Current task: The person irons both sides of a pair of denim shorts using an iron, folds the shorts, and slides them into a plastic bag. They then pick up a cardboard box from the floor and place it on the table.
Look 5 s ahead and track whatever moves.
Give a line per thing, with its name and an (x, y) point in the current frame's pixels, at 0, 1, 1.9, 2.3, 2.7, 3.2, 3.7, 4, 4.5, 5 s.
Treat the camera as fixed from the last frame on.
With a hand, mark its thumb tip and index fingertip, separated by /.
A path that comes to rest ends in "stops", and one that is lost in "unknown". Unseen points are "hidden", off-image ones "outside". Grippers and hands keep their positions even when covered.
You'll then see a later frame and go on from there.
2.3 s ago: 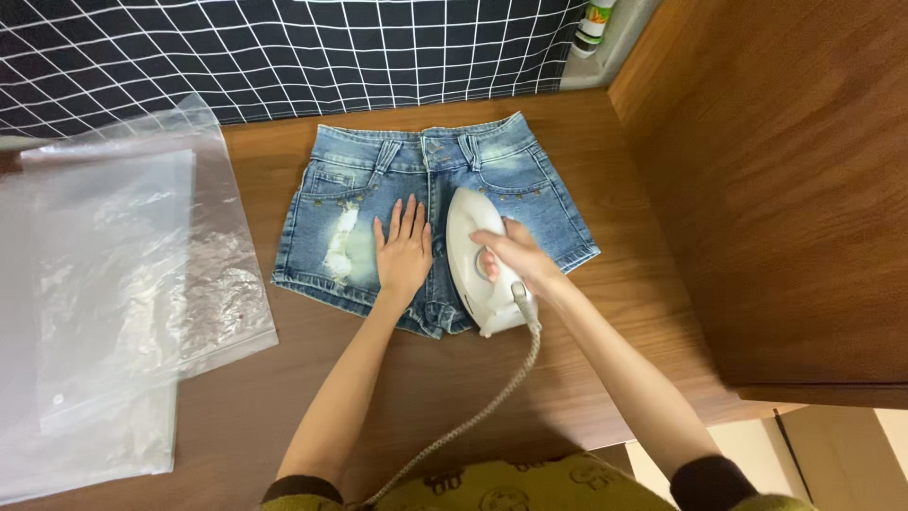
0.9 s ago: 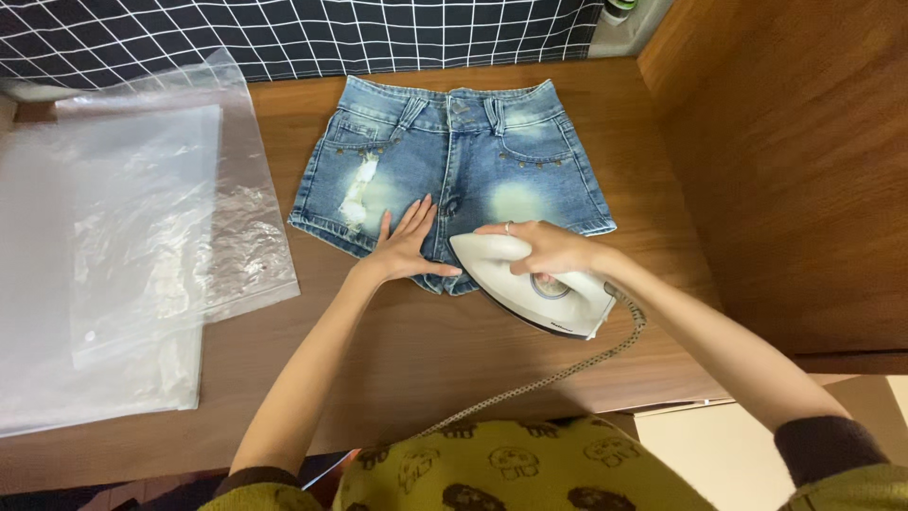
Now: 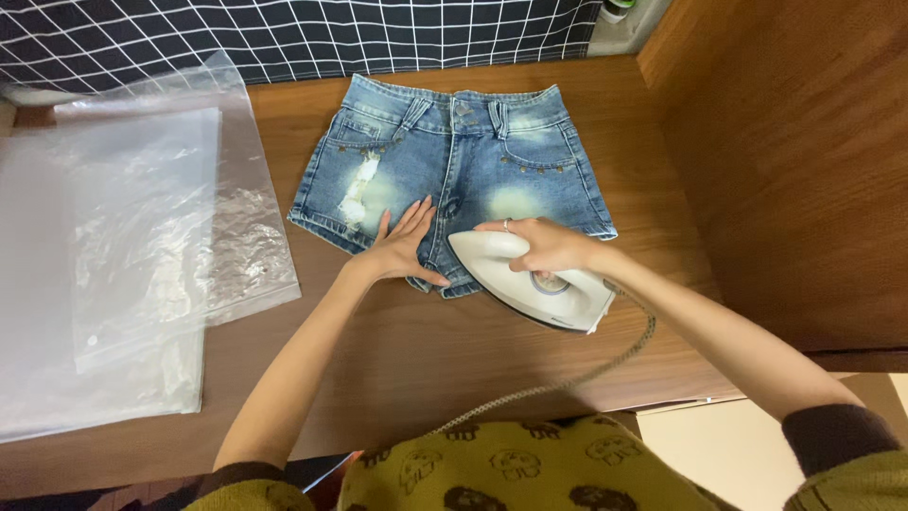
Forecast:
white clothes iron: (532, 281) (539, 294) (542, 286) (513, 250) (508, 221) (573, 243) (538, 244) (549, 226) (568, 227) (574, 219)
left hand: (453, 287)/(434, 209) (448, 301)/(435, 212) (454, 242)/(429, 216) (457, 218)/(460, 180) (459, 205)/(464, 179) (475, 201)/(465, 174) (491, 209)/(500, 174) (502, 202)/(501, 178) (503, 209)/(503, 189) (490, 225)/(496, 201)
right hand: (515, 265)/(480, 231) (532, 289)/(479, 260) (516, 271)/(496, 227) (489, 197)/(504, 176) (488, 155)/(495, 138) (585, 182)/(599, 165) (538, 181)/(559, 165) (584, 162)/(612, 160) (586, 161)/(616, 150) (615, 151)/(642, 150)

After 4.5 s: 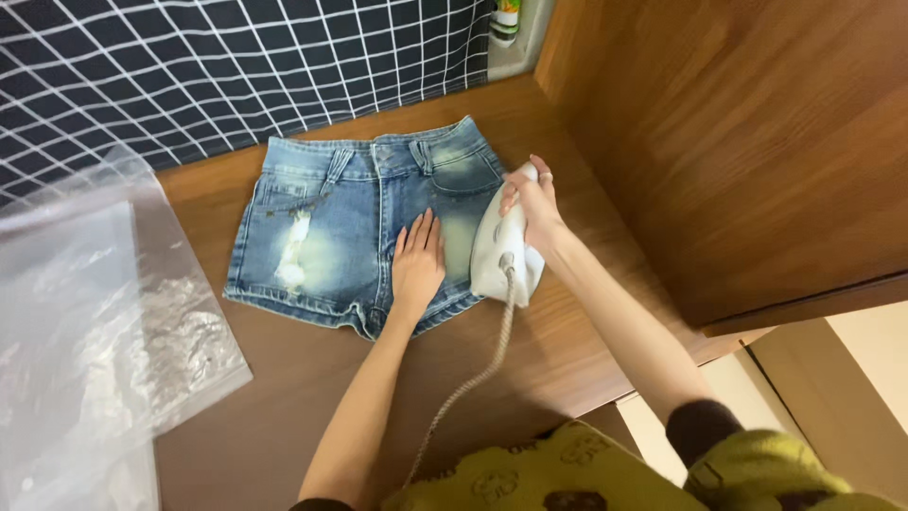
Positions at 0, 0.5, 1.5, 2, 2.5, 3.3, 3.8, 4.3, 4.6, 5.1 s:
white clothes iron: (506, 241) (512, 231) (551, 245) (541, 247) (517, 213) (513, 211) (548, 255) (521, 261) (511, 249) (496, 235)
blue denim shorts: (384, 223) (384, 223) (375, 246) (371, 244) (371, 244) (371, 244) (373, 251) (395, 268) stops
left hand: (442, 238)/(439, 218) (434, 255)/(434, 231) (422, 272)/(430, 250) (462, 226)/(457, 207) (457, 220)/(452, 197) (458, 223)/(451, 200) (456, 242)/(457, 218) (447, 241)/(441, 218) stops
right hand: (506, 179)/(532, 162) (532, 163)/(556, 156) (522, 212)/(522, 174) (502, 216)/(498, 184) (482, 178)/(481, 150) (482, 170)/(479, 143) (512, 220)/(505, 189) (487, 221)/(483, 194) (479, 202)/(479, 178) (476, 178)/(490, 161)

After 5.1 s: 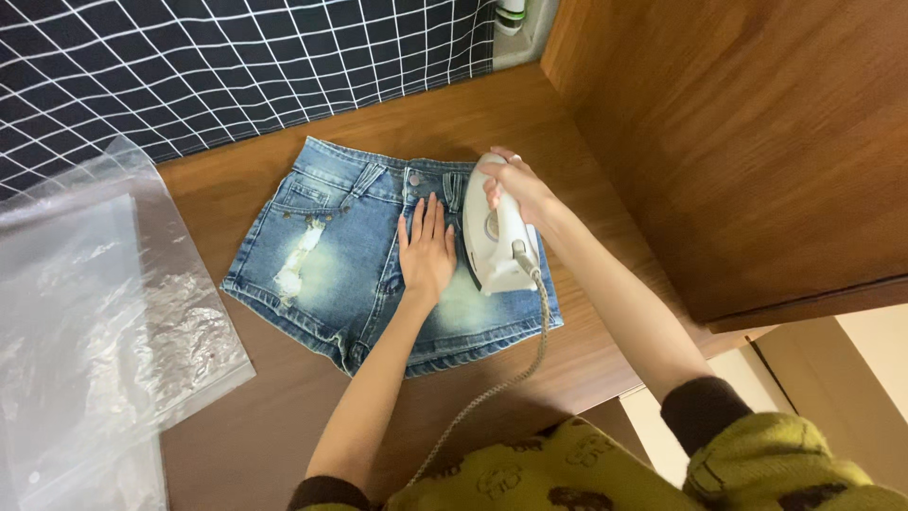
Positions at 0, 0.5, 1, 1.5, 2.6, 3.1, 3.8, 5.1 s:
white clothes iron: (499, 227) (521, 209) (574, 248) (550, 267) (478, 210) (494, 246) (581, 233) (594, 131)
blue denim shorts: (396, 258) (396, 258) (396, 258) (396, 258) (428, 265) (431, 270) (406, 266) (359, 230)
left hand: (451, 228)/(440, 203) (451, 228)/(441, 202) (448, 229)/(438, 205) (438, 224)/(435, 199) (428, 224)/(415, 205) (426, 224)/(413, 205) (431, 241)/(402, 224) (371, 216)/(365, 196)
right hand: (479, 168)/(493, 151) (511, 144)/(522, 130) (539, 201)/(543, 173) (509, 235)/(496, 208) (456, 148)/(449, 136) (458, 203)/(459, 175) (593, 222)/(619, 187) (595, 148)/(647, 107)

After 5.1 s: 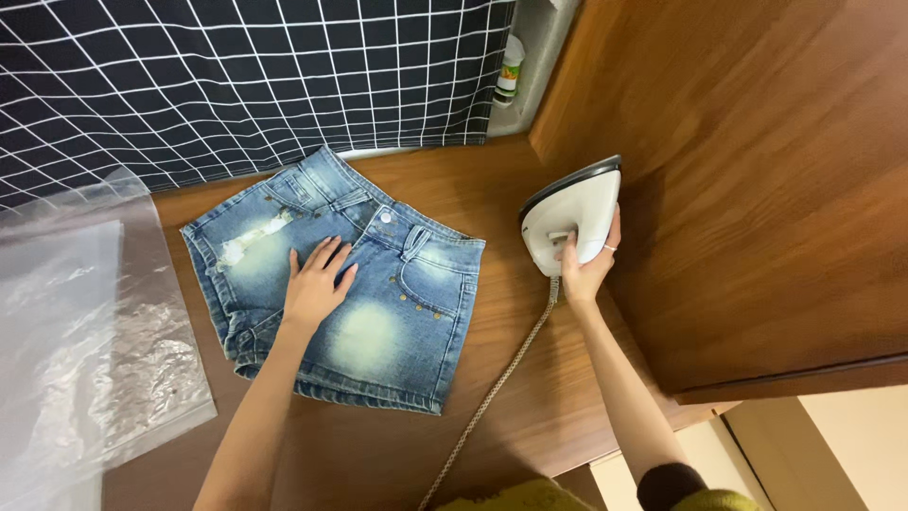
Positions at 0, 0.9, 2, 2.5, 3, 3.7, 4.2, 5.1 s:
blue denim shorts: (340, 281) (339, 286) (323, 317) (295, 306) (377, 341) (369, 323) (363, 291) (363, 291)
left hand: (354, 268)/(351, 247) (428, 264)/(399, 254) (291, 294)/(302, 292) (157, 288)/(155, 269) (188, 282)/(182, 247) (298, 289)/(282, 274) (345, 286)/(331, 268) (363, 282)/(350, 259)
right hand: (569, 235)/(616, 206) (434, 263)/(448, 252) (424, 269)/(434, 188) (458, 186)/(467, 170) (476, 153)/(488, 153) (426, 265)/(433, 234) (418, 269)/(409, 249) (426, 237)/(431, 210)

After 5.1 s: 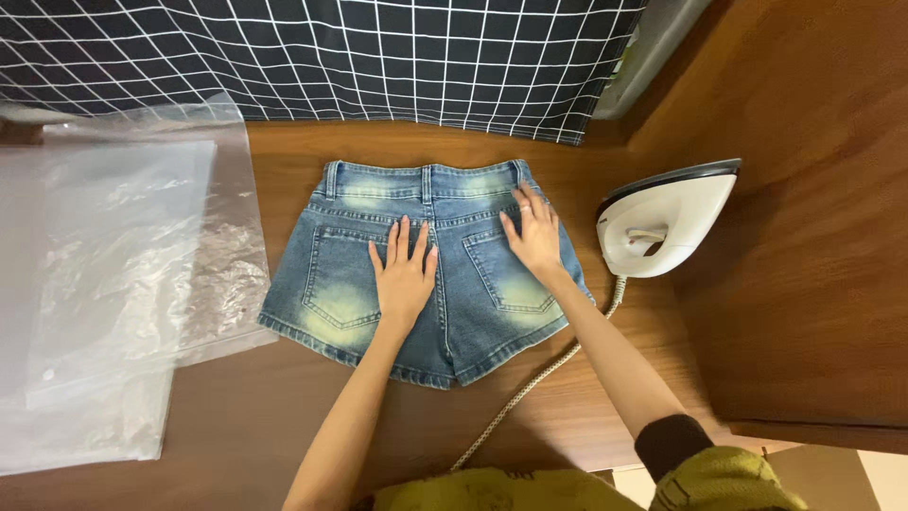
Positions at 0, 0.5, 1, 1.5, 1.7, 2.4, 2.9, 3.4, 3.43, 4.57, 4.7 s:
white clothes iron: (661, 221) (661, 221) (661, 221) (661, 221) (661, 221) (661, 221) (661, 221) (661, 221) (661, 221) (667, 198) (672, 200)
left hand: (435, 251)/(426, 225) (436, 251)/(427, 225) (439, 210)/(437, 180) (441, 201)/(442, 184) (440, 204)/(442, 185) (453, 196)/(449, 178) (450, 233)/(445, 210) (456, 232)/(452, 208) (456, 232)/(452, 209) (454, 260)/(448, 239) (456, 261)/(449, 239)
right hand: (502, 217)/(513, 191) (497, 207)/(507, 183) (443, 241)/(439, 211) (443, 220)/(444, 190) (446, 218)/(447, 185) (494, 197)/(504, 172) (467, 235)/(467, 210) (528, 240)/(533, 211) (529, 239)/(533, 214) (641, 235)/(676, 249) (648, 220)/(663, 227)

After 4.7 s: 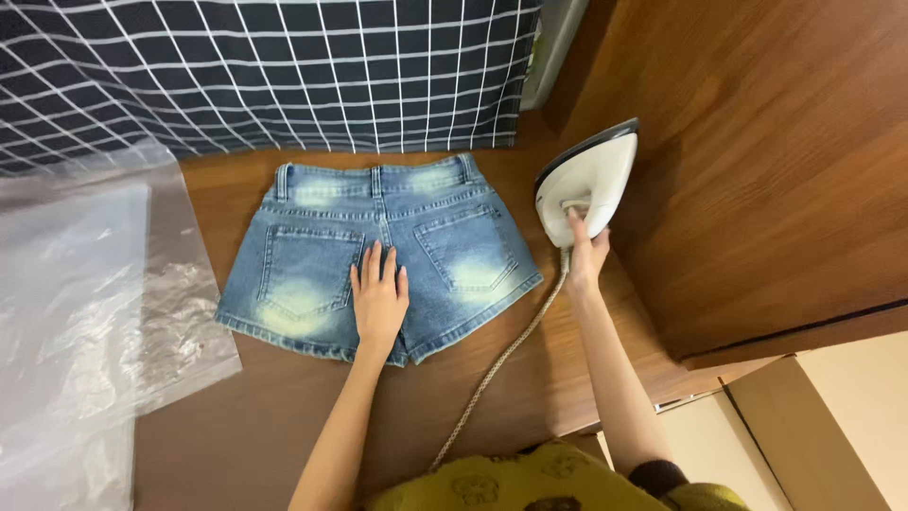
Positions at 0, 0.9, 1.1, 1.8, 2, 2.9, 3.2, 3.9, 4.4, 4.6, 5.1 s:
white clothes iron: (585, 186) (452, 299) (433, 289) (428, 277) (422, 268) (425, 280) (428, 289) (436, 270) (459, 288) (461, 293) (497, 258)
left hand: (403, 269)/(394, 250) (384, 271)/(379, 251) (383, 278)/(379, 247) (384, 272)/(380, 245) (383, 274)/(380, 245) (383, 272)/(381, 245) (385, 263)/(381, 243) (404, 261)/(395, 243) (401, 262)/(396, 246) (416, 257)/(415, 241) (432, 247)/(419, 228)
right hand: (566, 207)/(582, 211) (439, 260)/(447, 265) (417, 258)/(427, 260) (412, 244)/(421, 245) (414, 236)/(424, 240) (415, 247)/(426, 251) (412, 260)/(419, 259) (429, 238)/(436, 213) (461, 243)/(476, 219) (442, 258)/(448, 227) (485, 237)/(483, 208)

